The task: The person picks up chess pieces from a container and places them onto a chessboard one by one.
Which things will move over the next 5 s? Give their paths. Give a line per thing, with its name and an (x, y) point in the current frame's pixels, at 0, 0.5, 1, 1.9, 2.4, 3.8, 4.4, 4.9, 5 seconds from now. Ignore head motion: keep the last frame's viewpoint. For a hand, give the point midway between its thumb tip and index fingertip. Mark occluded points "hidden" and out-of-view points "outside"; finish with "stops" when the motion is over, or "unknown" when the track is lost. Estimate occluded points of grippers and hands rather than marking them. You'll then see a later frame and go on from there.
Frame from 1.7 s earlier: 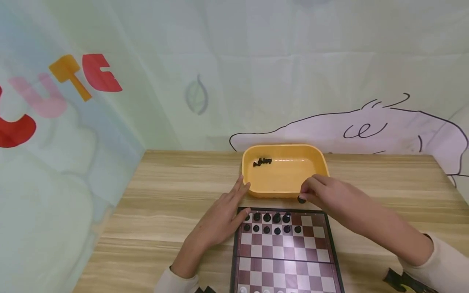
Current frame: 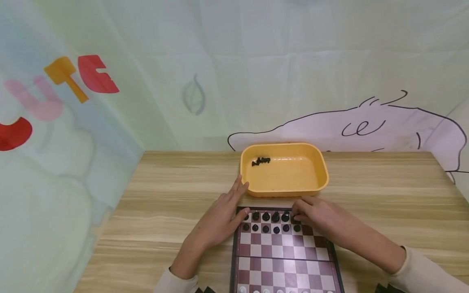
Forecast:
black chess pawn: (254, 164) (254, 164) (254, 164) (254, 164) (254, 164) (268, 165) (283, 173) (297, 186) (300, 193)
right hand: (284, 216) (283, 217) (276, 201) (254, 169) (249, 165) (262, 165) (276, 173) (289, 187) (292, 194)

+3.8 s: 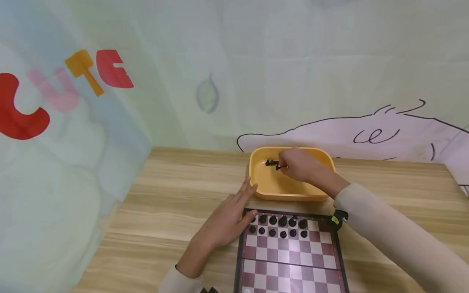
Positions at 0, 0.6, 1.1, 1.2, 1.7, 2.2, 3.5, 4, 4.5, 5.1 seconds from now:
black chess pawn: (278, 168) (295, 177) (309, 191) (312, 198) (319, 226) (318, 234) stops
right hand: (272, 167) (286, 176) (300, 191) (303, 199) (307, 223) (306, 230) (305, 231) (299, 195) (286, 173) (275, 161)

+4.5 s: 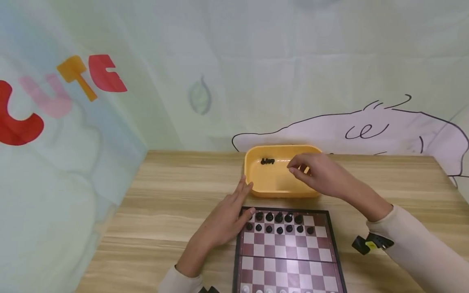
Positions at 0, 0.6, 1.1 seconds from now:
right hand: (280, 170) (269, 159) (264, 161)

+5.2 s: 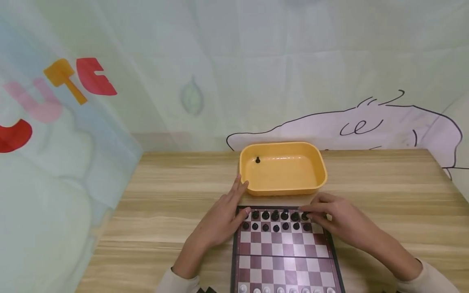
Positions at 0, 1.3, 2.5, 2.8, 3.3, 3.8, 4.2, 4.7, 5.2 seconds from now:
right hand: (295, 213) (294, 213) (263, 171) (250, 179) (249, 188) (253, 188) (262, 189) (265, 189) (266, 182)

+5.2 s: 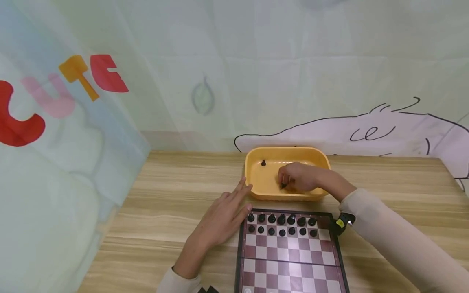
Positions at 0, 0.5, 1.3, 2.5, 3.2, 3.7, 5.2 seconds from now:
black chess rook: (283, 185) (292, 181) (311, 189) (327, 212) (324, 220) stops
right hand: (274, 185) (283, 181) (301, 187) (316, 207) (313, 212) (312, 214) (305, 195)

